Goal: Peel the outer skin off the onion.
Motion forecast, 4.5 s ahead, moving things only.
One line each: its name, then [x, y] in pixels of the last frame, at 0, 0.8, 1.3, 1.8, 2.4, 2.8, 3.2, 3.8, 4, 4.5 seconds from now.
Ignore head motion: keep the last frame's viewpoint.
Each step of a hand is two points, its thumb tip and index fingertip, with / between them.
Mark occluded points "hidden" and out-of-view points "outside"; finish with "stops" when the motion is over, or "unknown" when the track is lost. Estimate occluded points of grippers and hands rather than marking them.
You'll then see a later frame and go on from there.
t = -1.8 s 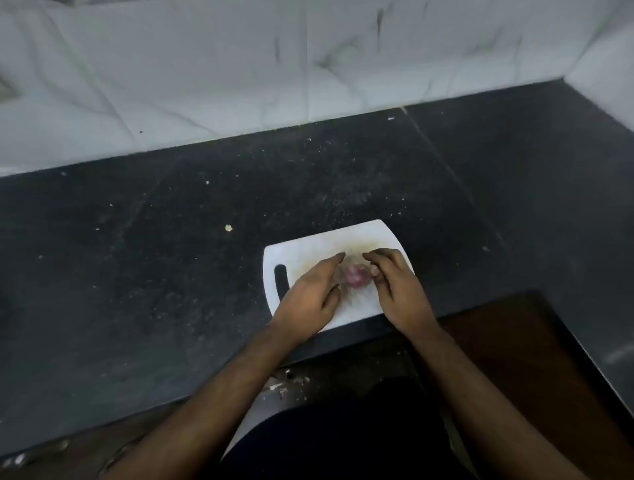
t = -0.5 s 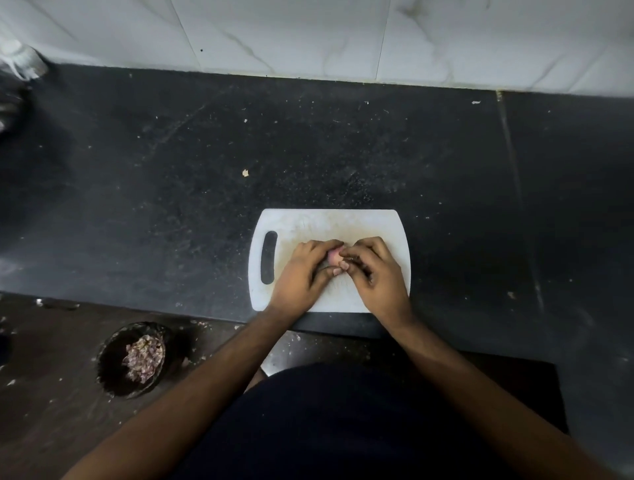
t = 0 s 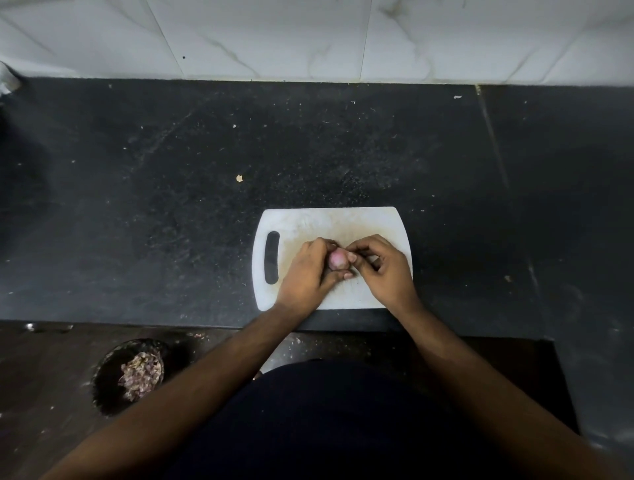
left hand: [352, 272]/[335, 253] [355, 274]/[343, 243] [351, 280]/[334, 253] [349, 277]/[333, 252] [346, 276]/[339, 263] [346, 281]/[338, 261] [351, 281]/[333, 252] [346, 270]/[350, 240] [349, 274]/[345, 234] [340, 267]/[346, 245]
right hand: [349, 255]/[349, 251] [373, 245]/[369, 245] [361, 250]/[359, 242] [342, 259]/[343, 255] [348, 262]/[347, 259] [358, 272]/[349, 260] [359, 261]/[357, 250] [357, 263]/[357, 262] [355, 266]/[357, 267] [354, 268]/[353, 259]

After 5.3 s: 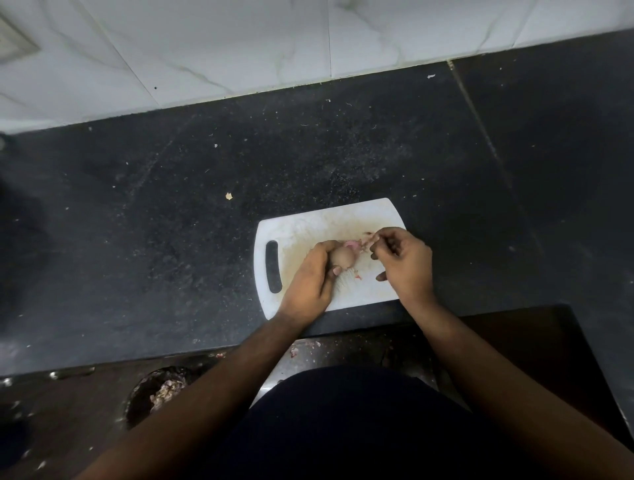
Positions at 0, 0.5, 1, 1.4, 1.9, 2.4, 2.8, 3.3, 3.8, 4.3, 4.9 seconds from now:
small red onion: [343, 257] [344, 256] [345, 260] [343, 257] [344, 260] [338, 260] [334, 268] [335, 270] [343, 271] [333, 269] [332, 267]
left hand: [339, 265]/[339, 243] [346, 269]/[343, 243] [344, 270]/[345, 243] [349, 269]/[342, 244] [350, 271]/[340, 250] [345, 268]/[337, 261] [337, 278]/[331, 265] [339, 281]/[331, 269] [341, 280]/[346, 254] [338, 280]/[327, 263] [333, 277]/[331, 255]
right hand: [377, 243]/[374, 238] [353, 263]/[355, 252] [369, 262]/[355, 248] [368, 262]/[361, 252] [353, 254]/[353, 248] [349, 256]/[347, 250] [347, 262]/[342, 256] [351, 269]/[348, 262] [350, 270]/[351, 265] [358, 257]/[350, 251] [363, 258]/[353, 263]

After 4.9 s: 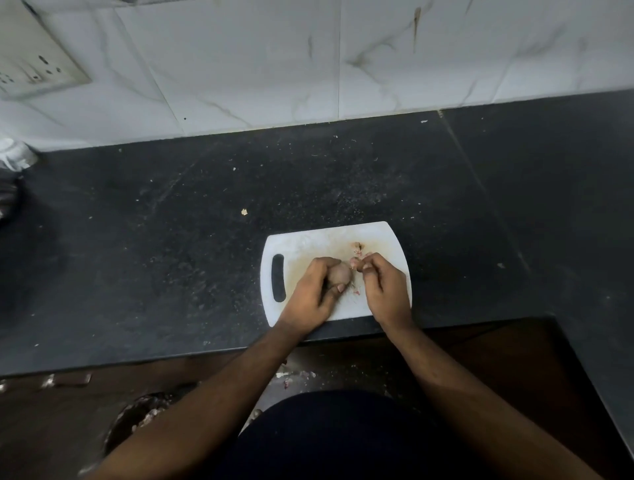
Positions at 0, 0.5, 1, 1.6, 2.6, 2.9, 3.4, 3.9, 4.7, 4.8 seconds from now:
right hand: [368, 266]/[359, 271] [354, 272]/[353, 261] [362, 270]/[360, 265] [359, 266]/[359, 269] [353, 279]/[350, 269] [355, 281]/[354, 268] [354, 278]/[354, 272] [355, 276]/[356, 269] stops

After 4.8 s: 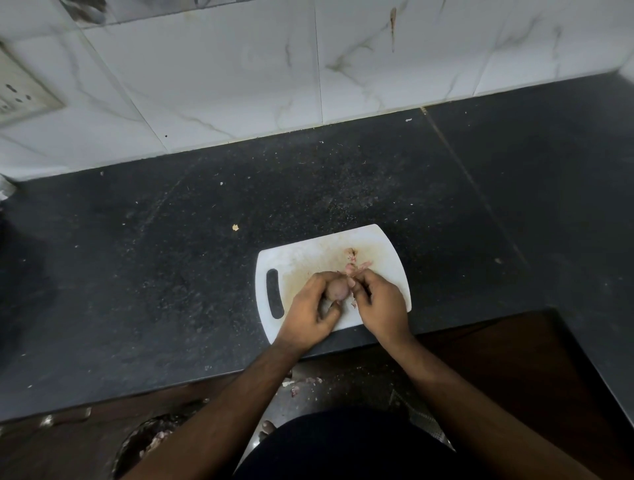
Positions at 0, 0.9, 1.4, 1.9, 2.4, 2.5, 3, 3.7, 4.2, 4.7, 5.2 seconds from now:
left hand: [341, 302]/[341, 277] [343, 290]/[346, 271] [345, 288]/[347, 269] [345, 291]/[345, 272] [344, 291]/[347, 272] [344, 291]/[346, 272] [338, 289]/[340, 272] [340, 294]/[339, 276] [343, 298]/[334, 281] stops
right hand: [352, 280]/[350, 281] [358, 291]/[354, 281] [359, 292]/[357, 279] [352, 288]/[358, 290] [351, 282]/[358, 287] [355, 280]/[359, 287] [362, 272]/[366, 275] [351, 286]/[355, 286] [346, 290]/[347, 280] [357, 282]/[359, 282] [363, 285]/[354, 266]

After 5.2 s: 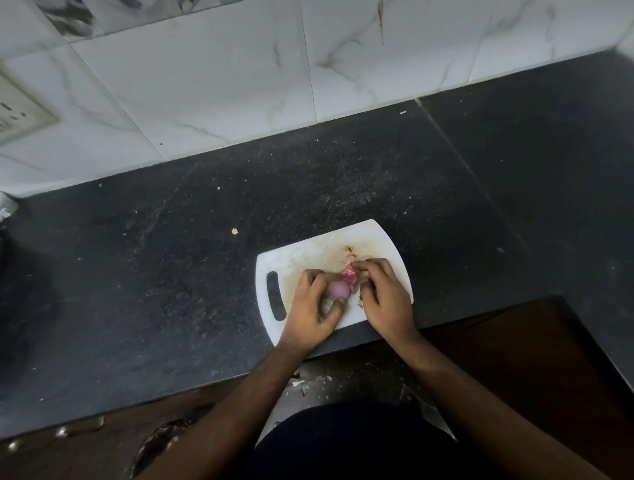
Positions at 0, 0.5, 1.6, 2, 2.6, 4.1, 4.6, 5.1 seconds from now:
right hand: [364, 282]/[355, 264] [348, 282]/[351, 285] [356, 293]/[356, 290] [351, 284]/[353, 284] [354, 286]/[355, 286] [369, 277]/[361, 267] [353, 288]/[349, 277] [350, 290]/[349, 276]

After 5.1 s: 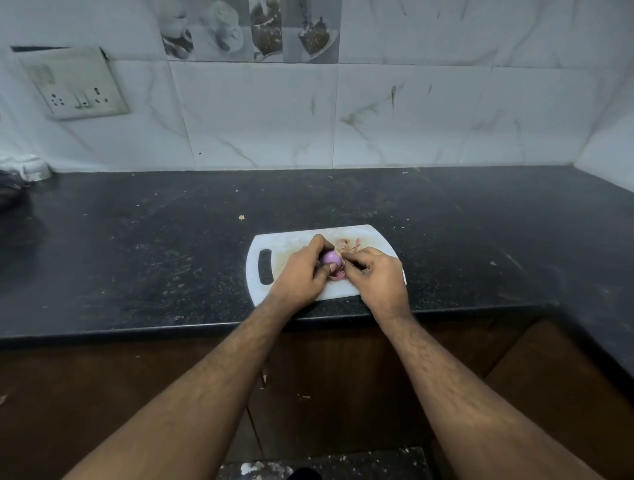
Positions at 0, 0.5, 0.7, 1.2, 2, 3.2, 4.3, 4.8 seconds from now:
right hand: [344, 261]/[345, 250] [340, 257]/[341, 256] [339, 258]/[341, 254] [352, 251]/[349, 253] [371, 250]/[368, 245] [348, 254]/[347, 255] [363, 251]/[360, 245] [351, 252]/[352, 254]

